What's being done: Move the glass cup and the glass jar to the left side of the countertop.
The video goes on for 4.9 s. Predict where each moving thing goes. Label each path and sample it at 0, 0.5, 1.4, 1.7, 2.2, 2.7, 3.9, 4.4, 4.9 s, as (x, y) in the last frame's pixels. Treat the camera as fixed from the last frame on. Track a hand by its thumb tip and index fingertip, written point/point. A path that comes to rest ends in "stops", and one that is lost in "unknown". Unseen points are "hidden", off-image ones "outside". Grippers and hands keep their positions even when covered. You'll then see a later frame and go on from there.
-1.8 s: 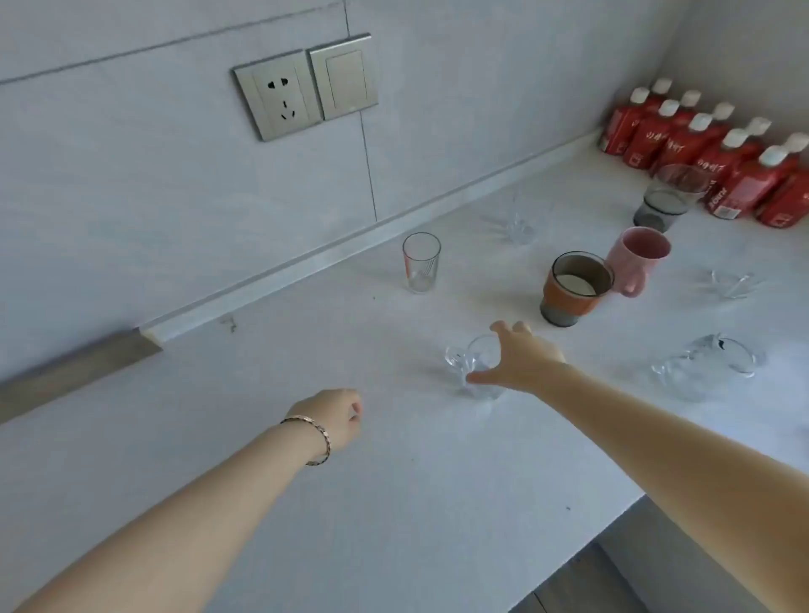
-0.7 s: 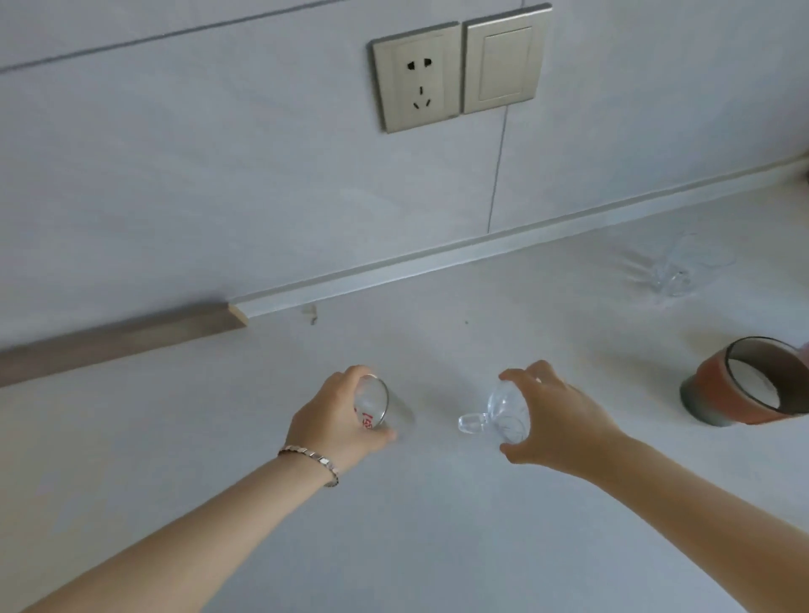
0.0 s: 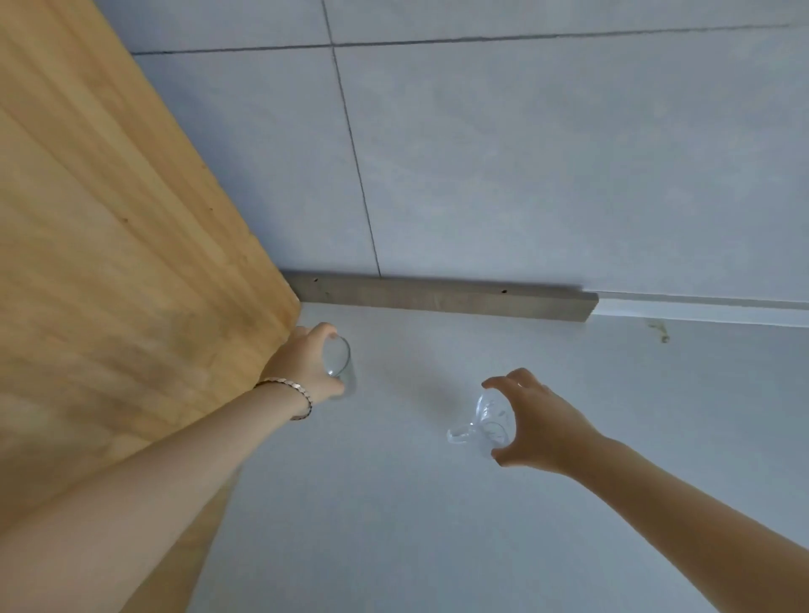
small clear glass with red logo: (338, 365) (318, 307) (309, 303) stops
small clear glass mug: (492, 422) (372, 326) (344, 306) stops
left hand: (338, 386)/(337, 340) (316, 316)/(311, 277) (319, 310)/(291, 259) (344, 342)/(336, 329) outside outside outside outside outside
right hand: (491, 451)/(477, 378) (374, 341)/(349, 297) (371, 319)/(353, 268) (453, 396)/(453, 374) outside unknown

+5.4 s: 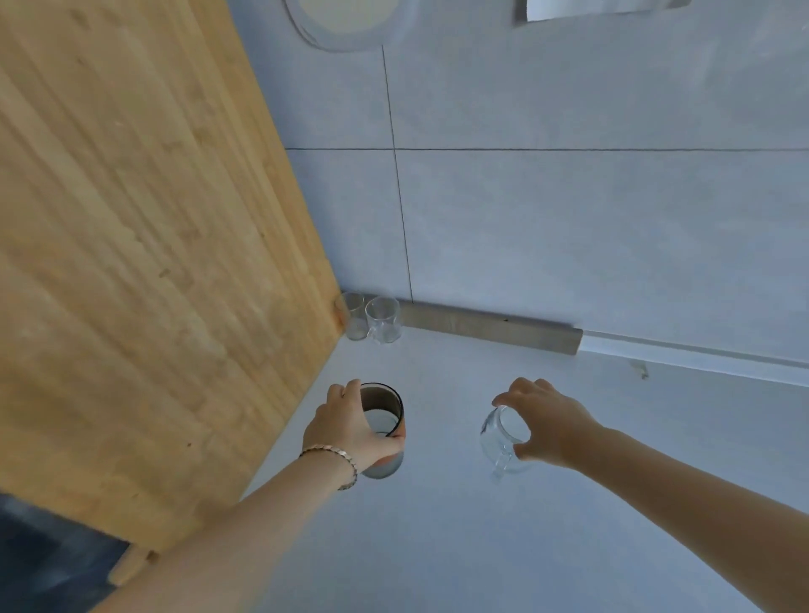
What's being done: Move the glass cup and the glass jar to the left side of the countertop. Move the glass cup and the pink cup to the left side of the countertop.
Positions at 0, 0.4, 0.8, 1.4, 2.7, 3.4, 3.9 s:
smoky glass cup with orange band: (379, 427) (411, 335) (424, 319) (425, 318) hidden hidden hidden
clear glass jar with handle: (506, 437) (468, 391) (457, 356) (455, 329) hidden hidden hidden
left hand: (405, 432)/(362, 380) (424, 345)/(403, 309) (432, 324)/(419, 296) (434, 326)/(419, 290) (753, 570)/(750, 568) outside outside
right hand: (507, 442)/(487, 393) (471, 391)/(458, 355) (463, 350)/(450, 326) (438, 334)/(473, 309) outside unknown

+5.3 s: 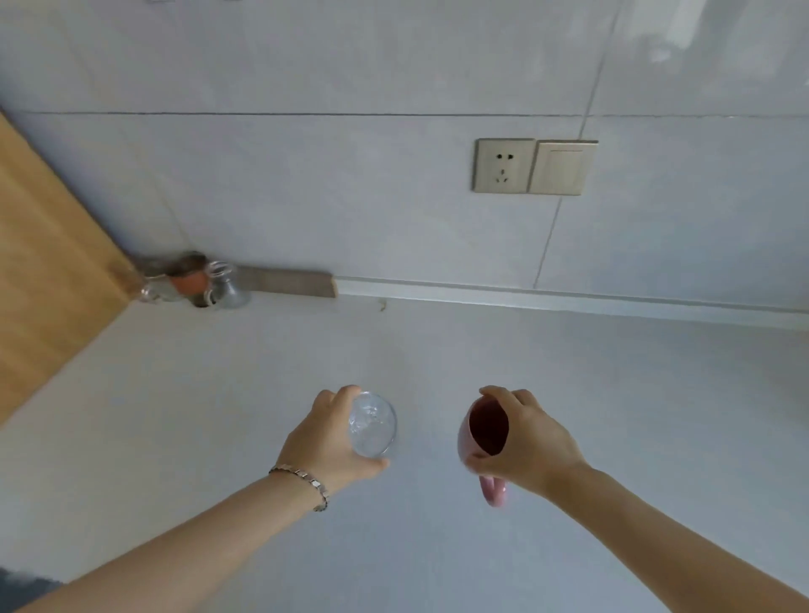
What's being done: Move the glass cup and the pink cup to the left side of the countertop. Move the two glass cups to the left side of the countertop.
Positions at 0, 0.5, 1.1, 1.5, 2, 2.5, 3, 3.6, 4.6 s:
pink mug: (485, 436) (258, 395) (252, 289) stops
clear glass cup: (372, 425) (114, 425) (111, 337) (117, 336) (123, 302) (123, 306) (114, 304) stops
left hand: (387, 458)/(368, 392) (94, 452)/(84, 392) (99, 335)/(92, 305) (102, 335)/(100, 307) (107, 309)/(103, 286) (115, 305)/(105, 290) (201, 319)/(212, 315) (568, 534)/(563, 535) outside
right hand: (466, 458)/(477, 385) (209, 415)/(245, 352) (223, 296)/(255, 270) (231, 292)/(268, 277) (209, 316)/(238, 289) (193, 337)/(218, 317) (250, 395)/(274, 387) outside outside

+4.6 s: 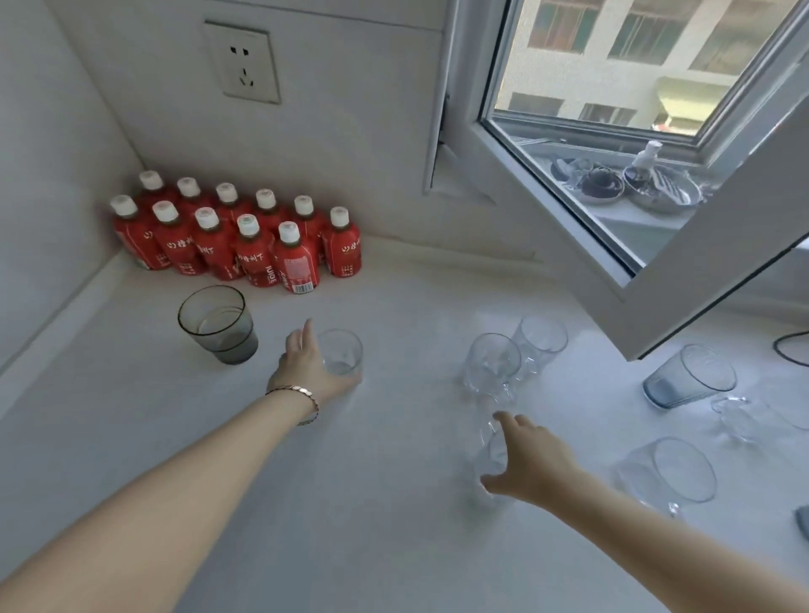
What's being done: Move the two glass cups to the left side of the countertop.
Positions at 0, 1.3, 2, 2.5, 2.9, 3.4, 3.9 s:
right hand: (479, 475)/(491, 415) outside unknown

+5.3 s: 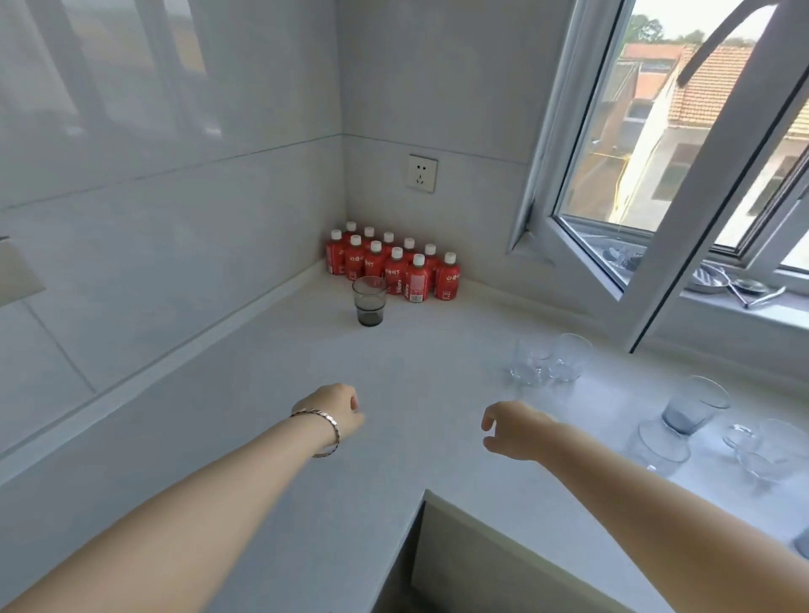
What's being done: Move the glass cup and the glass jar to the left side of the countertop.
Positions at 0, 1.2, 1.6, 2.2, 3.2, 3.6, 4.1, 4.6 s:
smoky gray glass tumbler: (369, 301) (407, 299) (438, 332) (237, 607) hidden hidden hidden hidden
clear glass mug: (531, 360) (519, 328) (525, 340) (337, 504) hidden hidden hidden hidden
left hand: (355, 410)/(354, 407) (414, 327)/(392, 296) (445, 365)/(405, 327) (270, 601)/(146, 578) unknown
right hand: (488, 436)/(481, 425) (512, 357)/(525, 330) (515, 371)/(518, 343) (331, 542)/(283, 470) outside outside outside outside

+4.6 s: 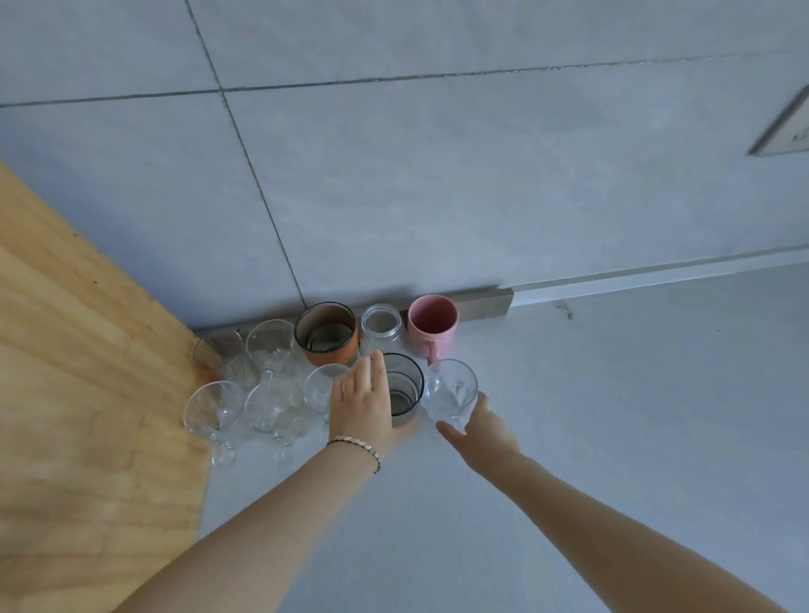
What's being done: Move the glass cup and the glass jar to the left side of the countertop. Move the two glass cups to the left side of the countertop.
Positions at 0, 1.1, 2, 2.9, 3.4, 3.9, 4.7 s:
left hand: (421, 434)/(374, 367) outside outside outside outside outside outside
right hand: (441, 420)/(476, 400) outside outside outside outside outside outside/(559, 517)

